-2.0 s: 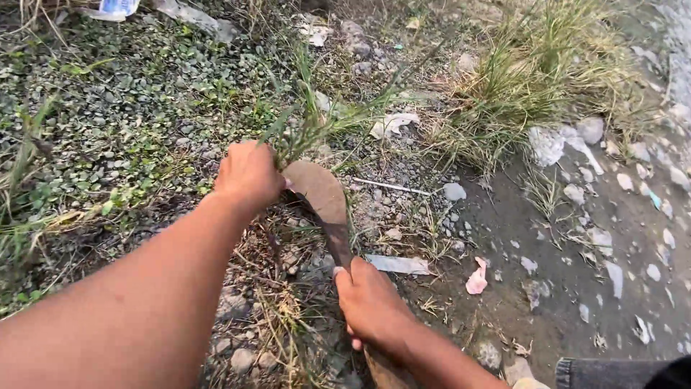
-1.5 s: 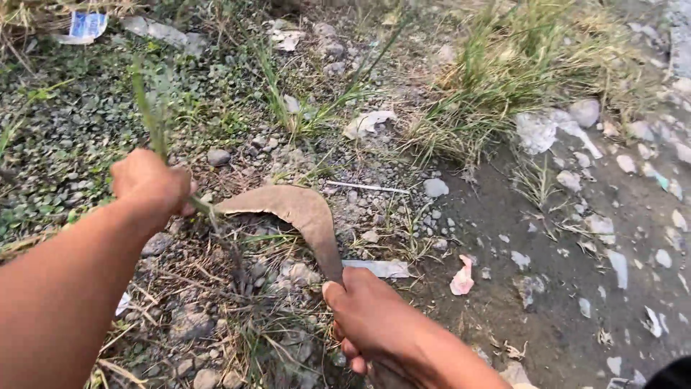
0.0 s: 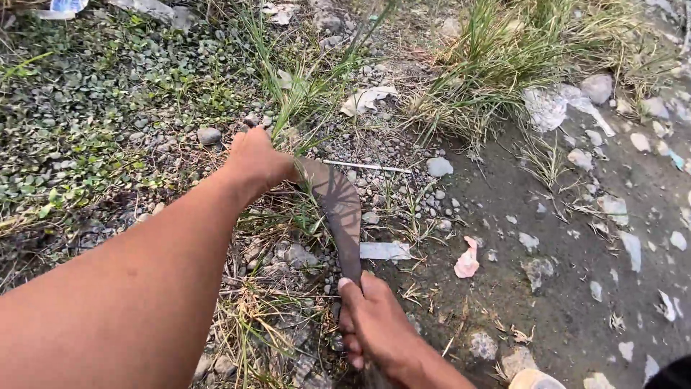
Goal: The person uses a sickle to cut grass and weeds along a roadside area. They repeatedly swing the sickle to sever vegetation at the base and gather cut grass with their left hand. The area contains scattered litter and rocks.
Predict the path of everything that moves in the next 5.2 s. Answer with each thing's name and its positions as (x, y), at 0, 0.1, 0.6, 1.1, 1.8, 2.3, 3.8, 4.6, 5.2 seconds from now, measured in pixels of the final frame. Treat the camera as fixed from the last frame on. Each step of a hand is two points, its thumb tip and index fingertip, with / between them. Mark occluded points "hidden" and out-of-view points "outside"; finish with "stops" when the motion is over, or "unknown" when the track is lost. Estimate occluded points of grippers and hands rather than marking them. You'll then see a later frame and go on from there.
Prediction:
sickle with wooden handle: (347, 243) (345, 248) (370, 252) (400, 246) (384, 273) (386, 284) (402, 214) (388, 144) (390, 131)
bunch of thin green grass: (286, 124) (283, 123) (237, 115) (304, 130) (310, 164) (316, 168) outside (51, 142) (51, 142)
left hand: (297, 175)/(275, 157) (294, 169)/(271, 158) (223, 152)/(206, 151) (299, 182)/(297, 179) (291, 208)/(300, 213) (325, 208)/(312, 213) (138, 112)/(89, 100) (255, 144)/(226, 150) (294, 159)/(263, 155)
right hand: (340, 282)/(346, 300) (339, 286)/(347, 304) (369, 283)/(378, 302) (390, 281)/(397, 301) (377, 327)/(380, 345) (378, 336)/(385, 359) (380, 252)/(372, 271) (381, 167)/(372, 190) (390, 149)/(387, 174)

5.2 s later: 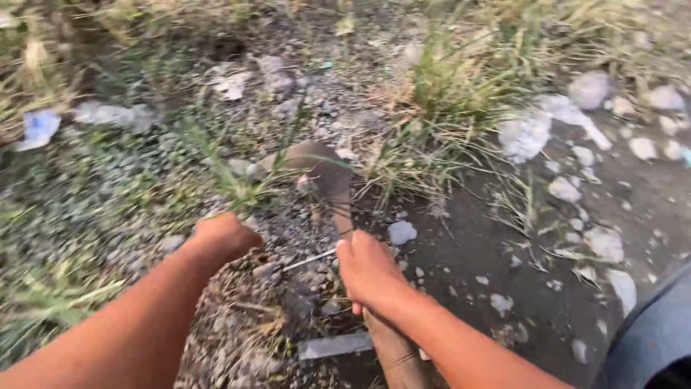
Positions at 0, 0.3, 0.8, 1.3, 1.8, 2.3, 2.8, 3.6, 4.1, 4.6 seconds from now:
sickle with wooden handle: (342, 218) (327, 219) (321, 225) (316, 233) (337, 248) (348, 226) (328, 236) (446, 221) (455, 218) (439, 231)
tuft of long green grass: (243, 186) (249, 168) (209, 149) (189, 155) (203, 161) (179, 163) (223, 166) (193, 175) stops
handful of green and dry grass: (408, 168) (408, 168) (408, 168) (408, 168) (408, 168) (408, 168) (408, 168) (408, 168) (408, 168) (374, 153)
left hand: (267, 240)/(241, 238) (283, 192)/(223, 173) (246, 191)/(245, 189) (242, 171)/(223, 186) (240, 170)/(223, 184) (206, 180)/(214, 182) (230, 194)/(239, 202) (292, 174)/(274, 164) (386, 192)/(390, 167) (359, 175)/(355, 171)
right hand: (342, 242)/(347, 261) (325, 241)/(328, 260) (317, 253)/(319, 270) (318, 260)/(328, 279) (336, 308)/(339, 298) (343, 270)/(348, 294) (327, 277)/(340, 295) (413, 252)/(404, 275) (430, 256)/(426, 273) (416, 270)/(417, 285)

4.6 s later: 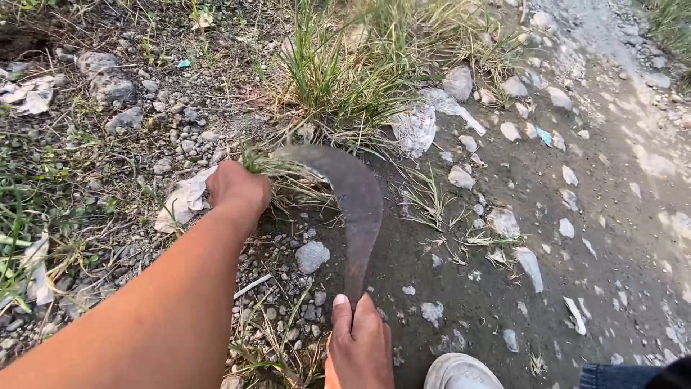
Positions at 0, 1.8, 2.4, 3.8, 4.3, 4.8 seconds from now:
sickle with wooden handle: (360, 246) (361, 263) (418, 225) (385, 187) (363, 183) (386, 227)
handful of green and dry grass: (270, 168) (147, 92) (113, 161) stops
clump of tall grass: (329, 81) (329, 81) (329, 81) (311, 76) (306, 82) (315, 92)
left hand: (256, 197)/(250, 193) (162, 131)/(157, 129) (256, 180)/(256, 179) (307, 128)/(304, 139) (300, 126)/(300, 138) (318, 131)/(322, 146)
right hand: (342, 298)/(346, 315) (356, 330)/(351, 340) (378, 247)/(364, 269) (377, 211)/(373, 237) (357, 199)/(357, 225) (385, 230)/(383, 255)

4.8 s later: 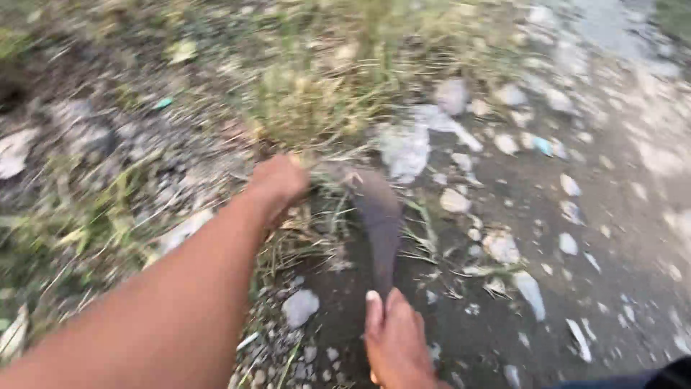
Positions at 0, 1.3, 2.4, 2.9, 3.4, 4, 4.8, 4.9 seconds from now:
sickle with wooden handle: (383, 251) (358, 183) (371, 221) (391, 202) (353, 236) (323, 198) hidden hidden
clump of tall grass: (297, 119) (297, 120) (200, 148) (184, 160) (169, 147) (135, 182) hidden hidden
left hand: (306, 152)/(312, 167) (253, 129)/(282, 114) (264, 130)/(264, 148) (255, 156)/(260, 162) (237, 130)/(246, 147) (25, 177)/outside outside outside
right hand: (382, 254)/(382, 280) (352, 201)/(352, 221) (355, 240)/(357, 266) (381, 221)/(382, 248) (348, 265)/(347, 293) (311, 218)/(309, 240) unknown

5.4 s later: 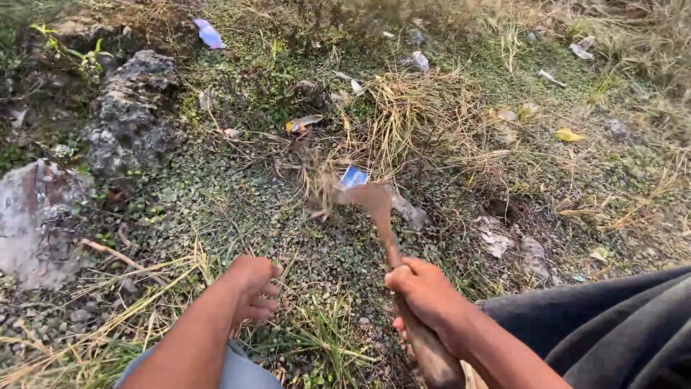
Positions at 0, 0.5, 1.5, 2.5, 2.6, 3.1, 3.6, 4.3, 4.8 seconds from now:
sickle with wooden handle: (389, 243) (389, 208) (364, 166) (383, 142) (365, 178) (341, 182) (334, 166) (356, 123) (354, 122)
left hand: (269, 272)/(280, 276) (303, 254)/(299, 258) (346, 202)/(336, 207) (312, 128)/(299, 140) (307, 140)/(298, 155) (285, 117)/(288, 122) (294, 116)/(288, 129) (293, 115)/(279, 133) (289, 134)/(272, 148)
right hand: (391, 280)/(391, 283) (376, 250)/(390, 227) (380, 196)/(374, 186) (360, 183)/(370, 176) (356, 218)/(361, 210) (334, 217)/(334, 214) (339, 177)/(334, 194) (341, 170)/(348, 162) (337, 178)/(345, 166)

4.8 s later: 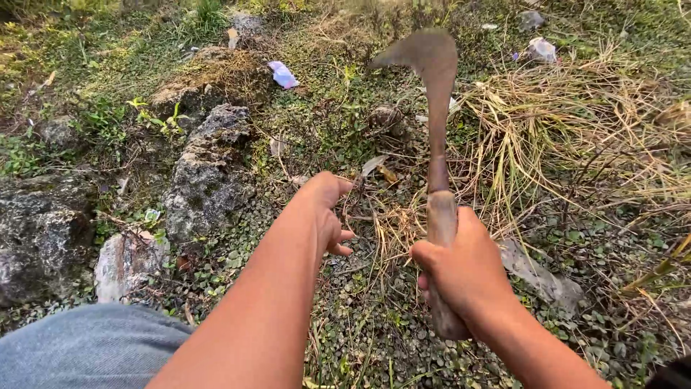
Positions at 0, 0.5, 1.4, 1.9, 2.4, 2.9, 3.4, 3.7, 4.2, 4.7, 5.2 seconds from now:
sickle with wooden handle: (437, 168) (454, 150) (413, 180) (380, 143) (404, 107) (417, 58) (415, 64) (418, 52) (399, 16) outside outside
left hand: (349, 189)/(332, 204) (355, 174)/(338, 189) (357, 179)/(347, 185) (340, 182)/(344, 197) (296, 193)/(305, 202) (274, 182)/(284, 186) (373, 109)/(373, 123) (371, 94)/(359, 111) (321, 70)/(313, 87) (242, 82)/(233, 82) (246, 93)/(221, 92)
right hand: (416, 253)/(428, 231) (422, 229)/(440, 212) (405, 257)/(415, 244) (368, 212)/(381, 203) (389, 168)/(393, 164) (398, 108)/(402, 100) (428, 98)/(436, 91) (428, 82)/(433, 88) (414, 49)/(423, 46) (336, 24)/(339, 21) outside

